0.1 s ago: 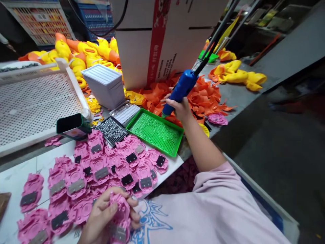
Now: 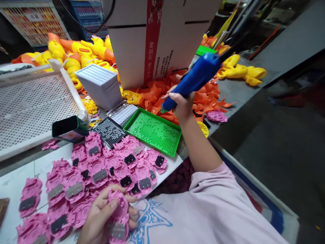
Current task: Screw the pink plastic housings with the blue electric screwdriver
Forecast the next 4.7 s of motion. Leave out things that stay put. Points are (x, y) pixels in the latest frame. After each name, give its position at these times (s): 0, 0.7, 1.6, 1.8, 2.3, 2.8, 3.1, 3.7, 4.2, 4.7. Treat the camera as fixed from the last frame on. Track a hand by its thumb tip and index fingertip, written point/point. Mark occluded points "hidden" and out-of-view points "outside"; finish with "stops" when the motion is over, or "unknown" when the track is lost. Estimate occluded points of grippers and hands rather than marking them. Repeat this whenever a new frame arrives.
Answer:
blue electric screwdriver: (192, 81) (187, 110) (166, 161) (165, 159) (150, 169) (145, 176) (143, 177) (118, 217) (182, 177) (188, 119)
pink housing with grey plate: (117, 218) (133, 201) (142, 205) (143, 206) (141, 208) (139, 210) (140, 211) (141, 219) (142, 215) (135, 210)
left hand: (123, 201)/(122, 192) (135, 185)/(132, 173) (135, 176)/(148, 176) (135, 176)/(149, 177) (135, 178)/(146, 177) (134, 179)/(143, 178) (134, 180)/(146, 177) (137, 187)/(148, 184) (142, 183)/(152, 180) (137, 185)/(138, 190)
right hand: (169, 95)/(172, 86) (168, 122)/(170, 112) (191, 165)/(173, 129) (188, 155)/(172, 131) (172, 164)/(160, 138) (172, 175)/(160, 141) (173, 180)/(159, 142) (167, 188)/(157, 207) (220, 182)/(203, 139) (172, 132)/(174, 123)

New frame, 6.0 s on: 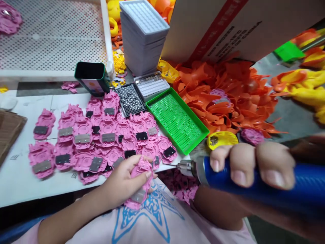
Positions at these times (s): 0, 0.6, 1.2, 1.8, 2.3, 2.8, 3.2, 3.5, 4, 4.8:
blue electric screwdriver: (272, 182) (232, 179) (204, 209) (214, 226) (307, 226) outside (286, 129) (275, 125) (274, 125) (289, 127)
pink housing with grey plate: (141, 184) (140, 186) (141, 186) (144, 187) (160, 186) hidden hidden hidden hidden hidden
pink housing with black plate: (167, 149) (167, 149) (167, 149) (167, 149) (167, 149) (167, 147) (168, 146) (169, 144) (174, 153) (170, 193)
left hand: (156, 172)/(152, 165) (156, 174)/(149, 175) (150, 175)/(143, 176) (153, 181)/(148, 184) (167, 184)/(168, 171) (176, 161)/(171, 155) (173, 155)/(171, 155) (173, 161)/(174, 155) (176, 174)/(182, 166) (170, 229)/(181, 207)

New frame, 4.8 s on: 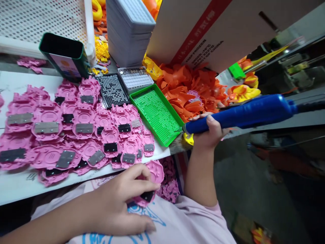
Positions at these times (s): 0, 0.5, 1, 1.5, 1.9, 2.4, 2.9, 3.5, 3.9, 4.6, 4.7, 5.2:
blue electric screwdriver: (240, 115) (223, 103) (208, 103) stops
pink housing with black plate: (151, 180) (129, 184) (102, 179) (83, 180) (79, 181) (83, 181) (83, 180) (77, 182) (74, 181) (76, 181) (76, 182) (89, 171)
left hand: (149, 217)/(161, 192) (132, 189)/(135, 158) (98, 190)/(114, 167) (79, 185)/(101, 167) (77, 184)/(96, 164) (81, 183)/(99, 166) (82, 181)/(100, 167) (79, 181)/(96, 165) (77, 181)/(95, 166) (79, 182)/(97, 166) (79, 181)/(97, 165) (100, 162)/(108, 147)
right hand: (208, 117)/(213, 114) (198, 110)/(204, 107) (172, 129)/(171, 125) (142, 135)/(143, 129) (141, 132)/(143, 129) (140, 133)/(142, 129) (152, 130)/(154, 129) (142, 134)/(145, 136) (142, 134)/(146, 137) (143, 133)/(144, 137) (142, 133)/(142, 136) (105, 172)/(97, 173)

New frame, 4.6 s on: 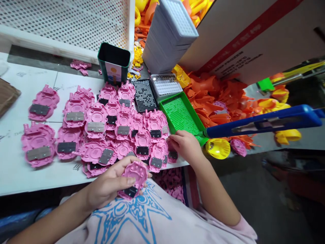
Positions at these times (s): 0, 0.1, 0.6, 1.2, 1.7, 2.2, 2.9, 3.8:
pink housing with black plate: (134, 180) (134, 180) (143, 171) (141, 177) (141, 178) (142, 178) (134, 178) (128, 183)
left hand: (135, 181)/(143, 167) (135, 180)/(142, 166) (154, 165)/(150, 150) (151, 174)/(153, 162) (144, 175)/(152, 174) (146, 176)/(154, 173) (141, 164)/(142, 152) (127, 162)/(138, 157)
right hand: (169, 138)/(170, 141) (171, 138)/(169, 141) (155, 174)/(150, 175) (155, 167)/(150, 165) (145, 162)/(146, 165) (144, 170)/(150, 158) (154, 158)/(149, 150) (138, 171)/(132, 169)

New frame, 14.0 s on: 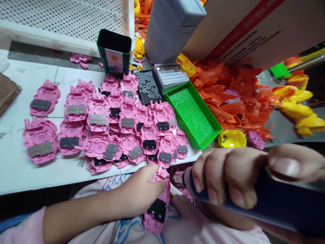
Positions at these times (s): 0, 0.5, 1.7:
blue electric screwdriver: (264, 193) hidden (319, 105)
pink housing with black plate: (158, 201) (166, 204) hidden
left hand: (168, 182)/(166, 184) (175, 193)/(178, 190) (186, 153)/(187, 149)

